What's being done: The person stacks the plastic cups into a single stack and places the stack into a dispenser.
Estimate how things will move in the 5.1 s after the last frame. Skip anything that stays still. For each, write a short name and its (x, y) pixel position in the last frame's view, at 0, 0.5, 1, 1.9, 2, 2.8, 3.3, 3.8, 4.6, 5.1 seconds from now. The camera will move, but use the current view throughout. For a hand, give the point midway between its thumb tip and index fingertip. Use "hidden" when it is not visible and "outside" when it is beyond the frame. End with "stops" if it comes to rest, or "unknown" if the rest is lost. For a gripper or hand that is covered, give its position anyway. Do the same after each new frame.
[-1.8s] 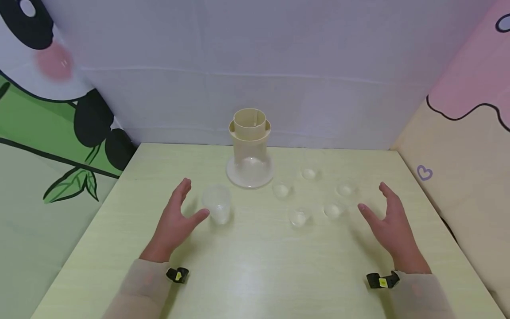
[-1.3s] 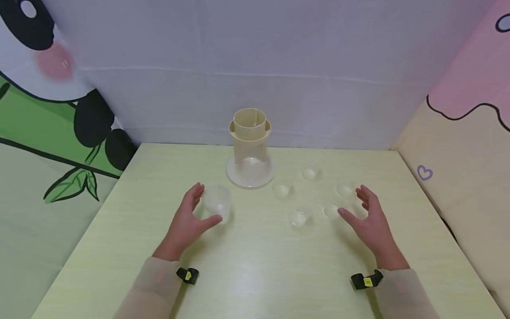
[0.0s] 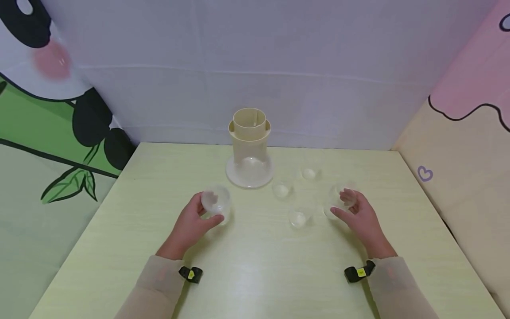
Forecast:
clear plastic cup: (337, 201) (337, 201) (341, 198) (342, 178) (336, 175) (277, 169) (237, 171) (223, 177) (216, 186) (215, 195)
right hand: (330, 197) (329, 197) (333, 195) (330, 174) (323, 171) (263, 165) (228, 169) (215, 175) (208, 184) (208, 192)

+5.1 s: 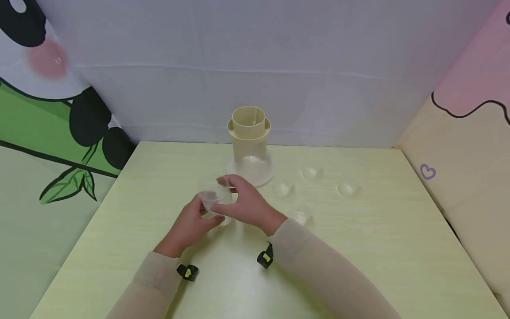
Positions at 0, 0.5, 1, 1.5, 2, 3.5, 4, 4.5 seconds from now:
right hand: (208, 192) (210, 195) (217, 192) (249, 185) (299, 178) (290, 206) (292, 203) (286, 202)

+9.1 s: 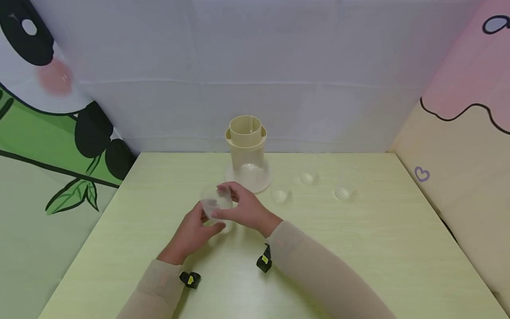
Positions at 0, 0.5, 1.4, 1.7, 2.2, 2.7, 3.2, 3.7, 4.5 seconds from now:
clear plastic cup: (281, 190) (281, 190) (281, 190) (281, 190) (281, 190) (281, 190) (283, 186) (282, 186) (271, 183)
right hand: (208, 199) (214, 199) (239, 199) (260, 189) (288, 177) (283, 176) (273, 178) (271, 180) (259, 178)

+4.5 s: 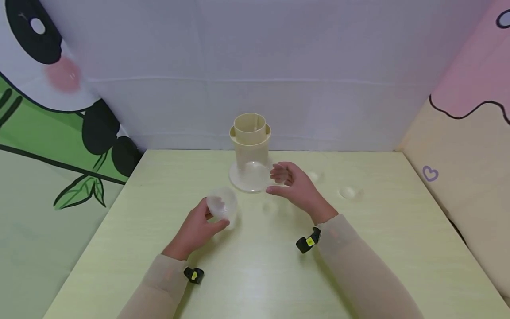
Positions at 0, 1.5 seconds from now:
clear plastic cup: (275, 182) (222, 180)
right hand: (263, 177) (211, 179)

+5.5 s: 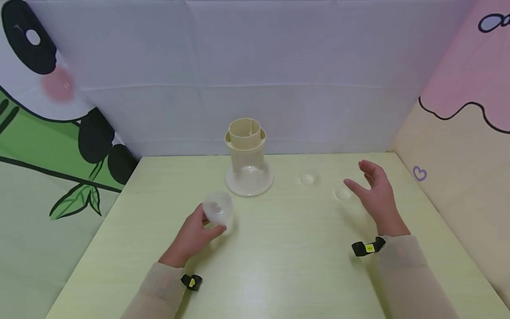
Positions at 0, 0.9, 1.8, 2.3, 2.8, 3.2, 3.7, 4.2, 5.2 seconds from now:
clear plastic cup: (346, 186) (346, 186) (346, 182) (341, 178) (322, 173) (296, 173) (266, 175) (242, 176) (218, 187)
right hand: (347, 170) (348, 174) (340, 175) (335, 170) (312, 167) (286, 167) (257, 169) (232, 169) (209, 183)

